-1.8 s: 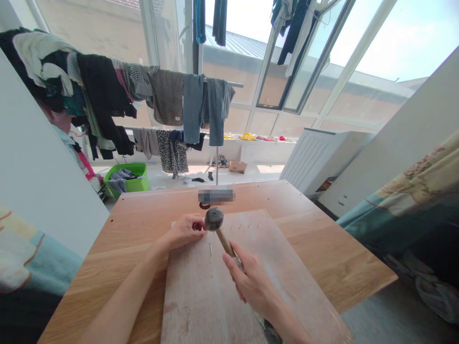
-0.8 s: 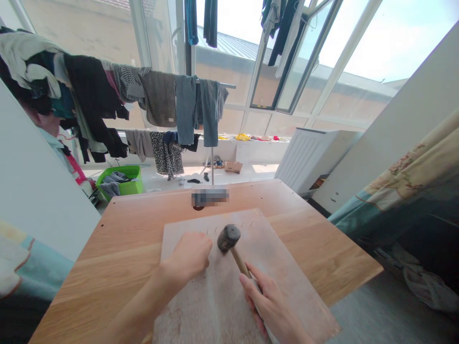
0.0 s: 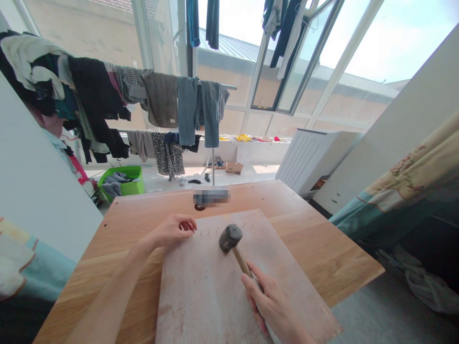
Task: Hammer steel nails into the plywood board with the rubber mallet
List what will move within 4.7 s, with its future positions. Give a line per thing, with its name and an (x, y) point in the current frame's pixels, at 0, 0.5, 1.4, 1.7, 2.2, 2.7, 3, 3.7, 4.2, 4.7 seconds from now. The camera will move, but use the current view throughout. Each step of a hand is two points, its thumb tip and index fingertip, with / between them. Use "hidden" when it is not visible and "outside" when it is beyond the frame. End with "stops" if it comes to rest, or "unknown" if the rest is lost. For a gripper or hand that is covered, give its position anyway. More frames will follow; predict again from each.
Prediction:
black rubber mallet: (245, 268) (243, 267) (234, 265) (268, 287) (257, 254) stops
plywood board: (230, 275) (230, 275) (230, 275) (230, 275) (231, 275) (276, 253) (292, 247) (272, 251) (237, 250) (237, 250)
steel nail: (192, 235) (192, 235) (192, 233) (211, 227) (239, 217) (239, 217) (239, 217) (239, 217) (239, 217) hidden
left hand: (194, 233)/(194, 233) (192, 237)/(192, 234) (193, 238)/(194, 231) (195, 235)/(194, 226) (166, 296)/(169, 275) (249, 300)/(247, 275) (275, 283)/(275, 261) (237, 275)/(238, 258) (205, 224)/(203, 221) (204, 217)/(206, 214)
right hand: (241, 273)/(237, 264) (238, 273)/(233, 266) (230, 273)/(223, 263) (261, 291)/(252, 275) (291, 316)/(286, 283) (329, 269)/(318, 252) (351, 256)/(337, 247) (325, 269)/(319, 251) (284, 218)/(277, 212) (249, 200)/(248, 193)

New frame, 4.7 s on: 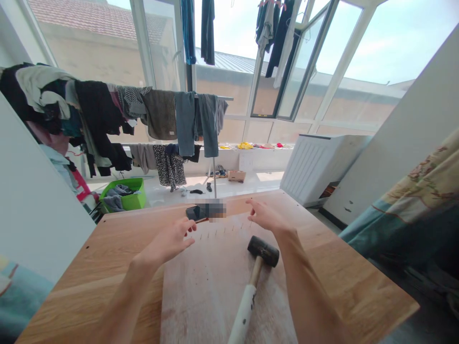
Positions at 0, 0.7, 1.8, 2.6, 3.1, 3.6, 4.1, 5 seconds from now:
left hand: (192, 238)/(195, 234) (194, 241)/(196, 238) (204, 234)/(205, 235) (209, 235)/(210, 236) (208, 226)/(208, 226) (215, 232)/(218, 232) (216, 228)/(216, 227) (213, 229)/(213, 227)
right hand: (244, 215)/(244, 207) (245, 224)/(245, 219) (244, 222)/(243, 216) (245, 220)/(244, 215) (237, 225)/(237, 220) (239, 227)/(231, 222) (235, 225)/(231, 230) (227, 228)/(225, 235)

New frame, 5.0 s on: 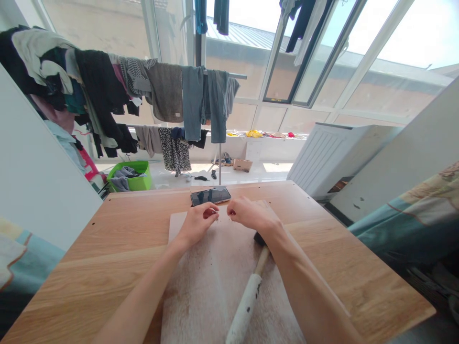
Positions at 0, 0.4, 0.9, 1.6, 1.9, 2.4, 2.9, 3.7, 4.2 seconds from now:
black rubber mallet: (257, 273) (257, 273) (257, 273) (257, 273) (257, 273) (257, 273) (257, 273) (257, 273) (256, 287)
plywood board: (230, 268) (230, 268) (230, 268) (230, 268) (230, 268) (217, 274) (136, 294) (234, 279) (231, 272)
left hand: (218, 216)/(219, 214) (218, 217)/(219, 216) (216, 228)/(216, 226) (212, 240)/(211, 238) (189, 301)/(198, 287) (164, 335)/(169, 296) outside/(29, 326) (174, 281)/(177, 282) (189, 247)/(199, 242)
right hand: (233, 215)/(231, 222) (235, 215)/(230, 221) (226, 224)/(223, 229) (216, 234)/(211, 239) (290, 243)/(283, 239) (301, 294)/(291, 271) (229, 320)/(222, 291) (321, 285)/(317, 272) (248, 283)/(248, 287)

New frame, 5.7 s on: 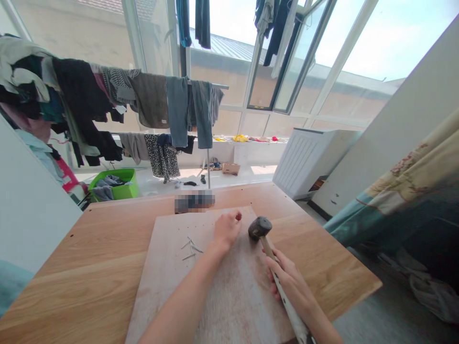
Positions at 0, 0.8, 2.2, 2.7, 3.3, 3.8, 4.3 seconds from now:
black rubber mallet: (275, 269) (269, 246) (267, 260) (267, 259) (267, 258) (267, 260) (267, 256)
left hand: (239, 221)/(243, 218) (241, 220)/(241, 212) (197, 243)/(202, 239) (205, 246)/(212, 240) (224, 229)/(229, 227) (230, 220)/(233, 220) (229, 221)/(233, 217)
right hand: (262, 256)/(262, 258) (258, 228)/(259, 236) (254, 242)/(256, 252) (255, 242)/(255, 249) stops

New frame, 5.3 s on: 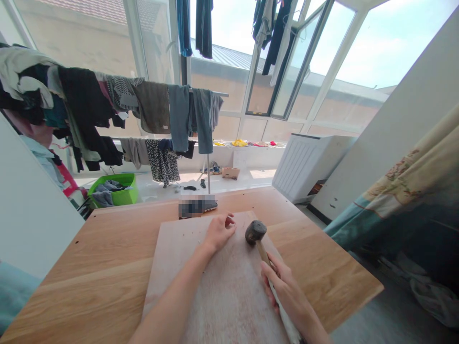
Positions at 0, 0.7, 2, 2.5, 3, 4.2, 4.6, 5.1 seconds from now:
black rubber mallet: (271, 272) (263, 264) (272, 279) (272, 279) (272, 279) (272, 276) (254, 260) (256, 280)
left hand: (234, 228)/(235, 219) (234, 225)/(235, 219) (203, 246)/(207, 246) (208, 234)/(212, 232) (214, 227)/(218, 225) (225, 226)/(227, 225) (225, 226)/(228, 219) (220, 230)/(220, 225)
right hand: (258, 261)/(260, 271) (251, 245)/(252, 254) (274, 265)/(267, 254) unknown

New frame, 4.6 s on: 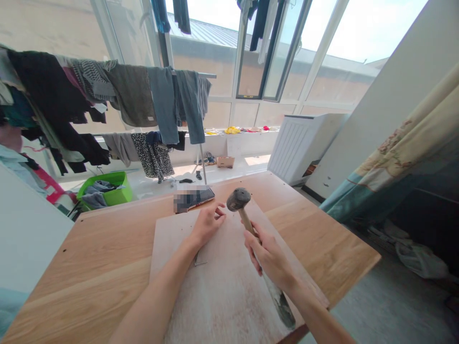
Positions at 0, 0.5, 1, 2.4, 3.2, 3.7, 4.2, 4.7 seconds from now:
black rubber mallet: (257, 247) (261, 266) (261, 266) (262, 268) (262, 267) (261, 266) (258, 257) (246, 246)
left hand: (225, 216)/(227, 208) (220, 221)/(219, 215) (198, 251)/(203, 242) (209, 245)/(219, 237) (214, 215)/(216, 216) (215, 219)/(218, 218) (215, 219)/(217, 212) (215, 219)/(217, 210)
right hand: (243, 230)/(240, 231) (249, 257)/(247, 260) (249, 259)/(245, 253) (249, 261)/(244, 253) (249, 260)/(243, 253) (248, 261)/(243, 255) (243, 245)/(244, 251) (232, 233)/(228, 234)

